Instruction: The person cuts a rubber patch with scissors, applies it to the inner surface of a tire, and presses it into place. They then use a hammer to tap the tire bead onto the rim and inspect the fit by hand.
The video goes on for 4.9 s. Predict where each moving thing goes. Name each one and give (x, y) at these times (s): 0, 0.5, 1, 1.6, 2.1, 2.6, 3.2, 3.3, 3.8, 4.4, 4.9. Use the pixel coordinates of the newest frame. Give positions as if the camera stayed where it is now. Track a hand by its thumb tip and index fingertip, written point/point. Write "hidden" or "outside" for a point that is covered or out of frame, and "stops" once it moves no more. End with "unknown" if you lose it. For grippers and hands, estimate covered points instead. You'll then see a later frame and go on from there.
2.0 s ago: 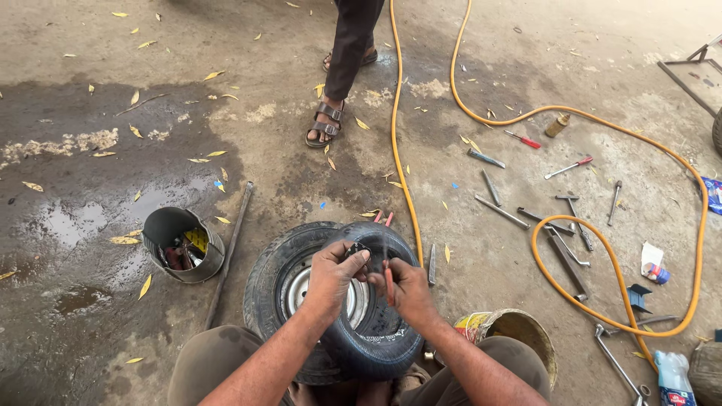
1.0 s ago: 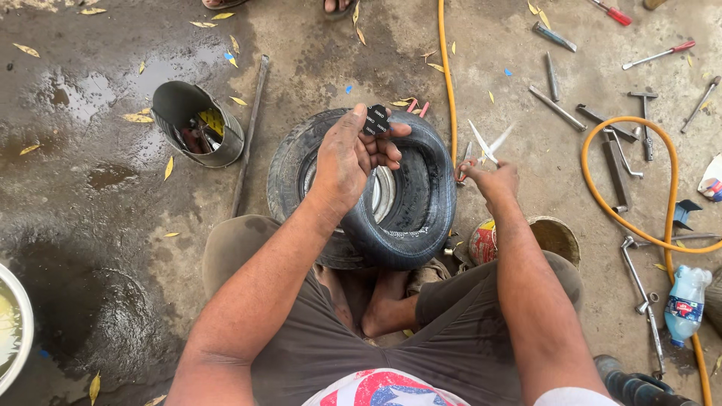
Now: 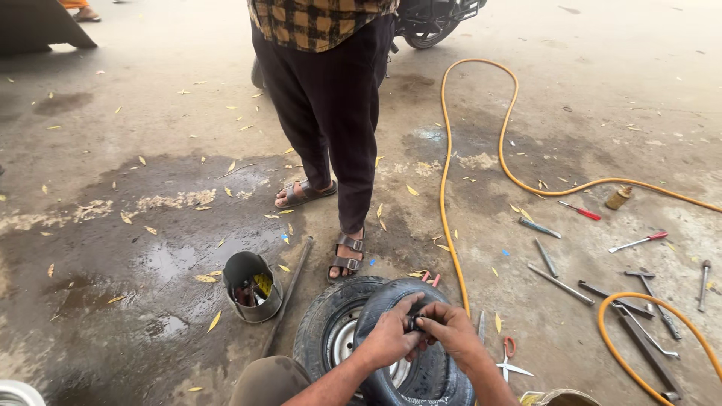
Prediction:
black rubber patch: (412, 323) (426, 301) (415, 299) (411, 287) (411, 303) (412, 300) (413, 292) (413, 291) (411, 299) stops
left hand: (420, 336)/(421, 295) (414, 304)/(417, 305) (408, 307)/(408, 301) (411, 299)/(413, 295) (409, 300)/(410, 306) (406, 301)/(407, 306) (406, 302)/(409, 302) (405, 302)/(408, 302) (405, 305)/(407, 306) stops
right hand: (418, 320)/(417, 319) (434, 304)/(434, 300) (419, 303)/(420, 296) (417, 299)/(416, 290) (408, 313)/(411, 292) (406, 311)/(415, 299) (414, 305)/(415, 295) (413, 305)/(412, 295) (409, 308)/(410, 298) stops

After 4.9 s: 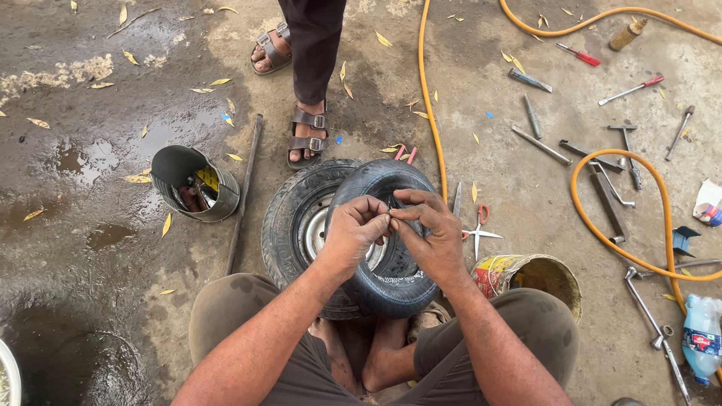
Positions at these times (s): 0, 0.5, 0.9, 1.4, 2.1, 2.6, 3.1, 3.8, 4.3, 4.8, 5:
black rubber patch: (391, 206) (391, 210) (396, 215) (401, 214) (400, 219) (420, 212) (475, 173) (437, 192) (377, 214) stops
black inner tube: (385, 238) (385, 238) (385, 238) (385, 238) (385, 238) (385, 238) (385, 238) (397, 229) stops
blue patch backing film: hidden hidden hidden hidden hidden (411, 219) hidden hidden hidden (367, 324) (367, 324)
left hand: (389, 218)/(388, 217) (388, 220)/(386, 221) (390, 224)/(385, 223) (389, 222)/(388, 222) (387, 226)/(383, 226) (390, 238)/(385, 236) (393, 294)/(383, 273) (355, 227)/(345, 202) (366, 229)/(371, 205) (371, 231)/(375, 205) (371, 227)/(377, 208)
right hand: (394, 224)/(394, 215) (395, 228)/(395, 218) (396, 227)/(397, 219) (397, 228)/(397, 220) (395, 226)/(395, 220) (428, 208)/(422, 208) (479, 176)/(480, 180) (439, 199)/(444, 187) (389, 215)/(390, 212) (384, 219)/(386, 215) (385, 221)/(386, 218)

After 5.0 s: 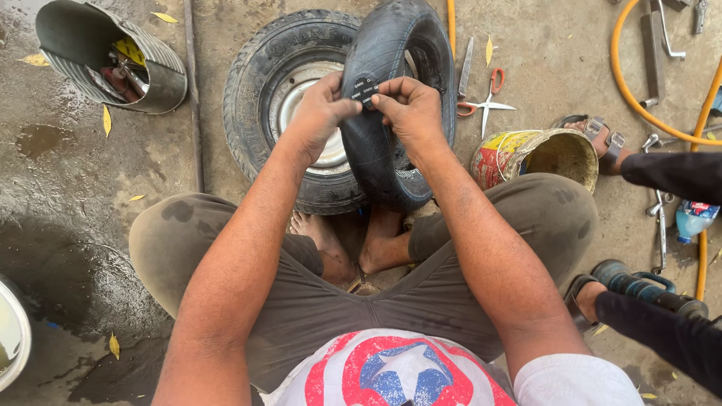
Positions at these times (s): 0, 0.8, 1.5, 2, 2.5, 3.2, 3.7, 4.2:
black rubber patch: (364, 92) (373, 93) (381, 93) (379, 89) stops
black inner tube: (397, 105) (387, 115) (413, 116) (350, 26) (272, 112) (312, 130) (338, 107) (404, 106)
left hand: (357, 107)/(363, 80) (355, 104)/(344, 93) (384, 81)/(377, 80) (426, 236)/(433, 208) (400, 177)/(394, 160) (386, 156)/(384, 128) (379, 167)/(374, 151) (385, 156)/(385, 139)
right hand: (374, 98)/(376, 94) (376, 111)/(382, 101) (410, 69)/(413, 82) (393, 120)/(394, 108) outside (692, 254)/(694, 279) (431, 250)/(437, 252) (451, 242)/(455, 245)

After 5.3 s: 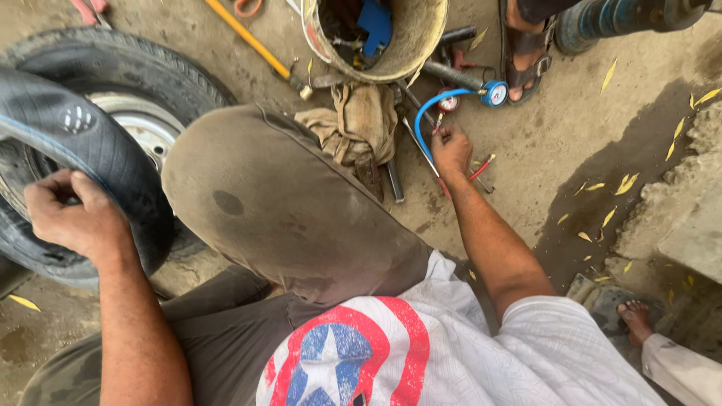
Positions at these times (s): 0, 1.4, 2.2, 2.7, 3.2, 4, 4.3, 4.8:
black inner tube: (73, 175) (7, 229) (0, 196) outside outside outside outside outside
dark metal hammering rod: (394, 180) hidden outside (143, 99) (129, 91) (102, 54) (73, 69) (142, 123)
left hand: (80, 191)/(73, 183) (30, 160)/(51, 155) (66, 106)/(56, 124) (54, 128)/(44, 136) (69, 133)/(47, 136) (79, 130)/(57, 131) (75, 136)/(47, 140) (71, 146)/(54, 152)
right hand: (434, 127)/(441, 130) (336, 119)/(338, 96) outside/(49, 57) (136, 147)/(156, 124) (130, 141)/(158, 118) (95, 128)/(124, 89) (96, 141)/(130, 110) (125, 162)/(147, 131)

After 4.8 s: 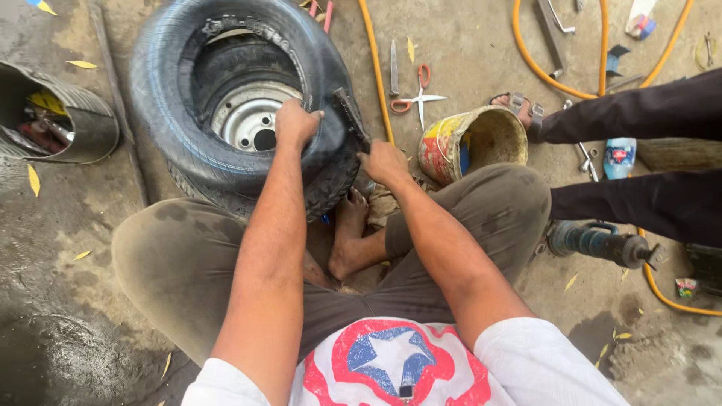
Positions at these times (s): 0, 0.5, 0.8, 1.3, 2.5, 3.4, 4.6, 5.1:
dark metal hammering rod: (353, 121) (356, 74) (354, 68) (349, 118) (367, 94) (348, 103) (349, 114) (351, 82)
right hand: (351, 132)/(373, 126) (349, 113)/(369, 99) (351, 106)/(369, 97) (348, 131)/(366, 122) (355, 127)/(370, 122) (351, 123)/(369, 113) (344, 129)/(366, 126) (350, 116)/(370, 115)

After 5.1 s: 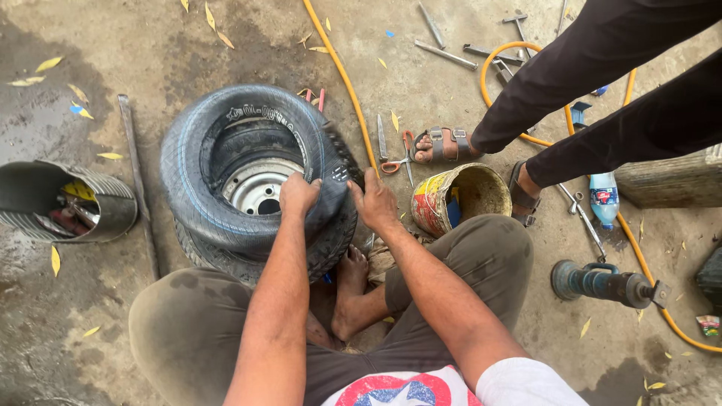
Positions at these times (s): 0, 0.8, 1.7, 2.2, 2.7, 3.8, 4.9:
dark metal hammering rod: (346, 158) (347, 186) (357, 172) (342, 170) (344, 184) (345, 170) (350, 174)
right hand: (347, 187)/(366, 185) (347, 198)/(364, 187) (350, 195)/(368, 189) (350, 195)/(366, 188) (345, 200)/(363, 194) (352, 193)/(370, 185) (348, 203)/(362, 196)

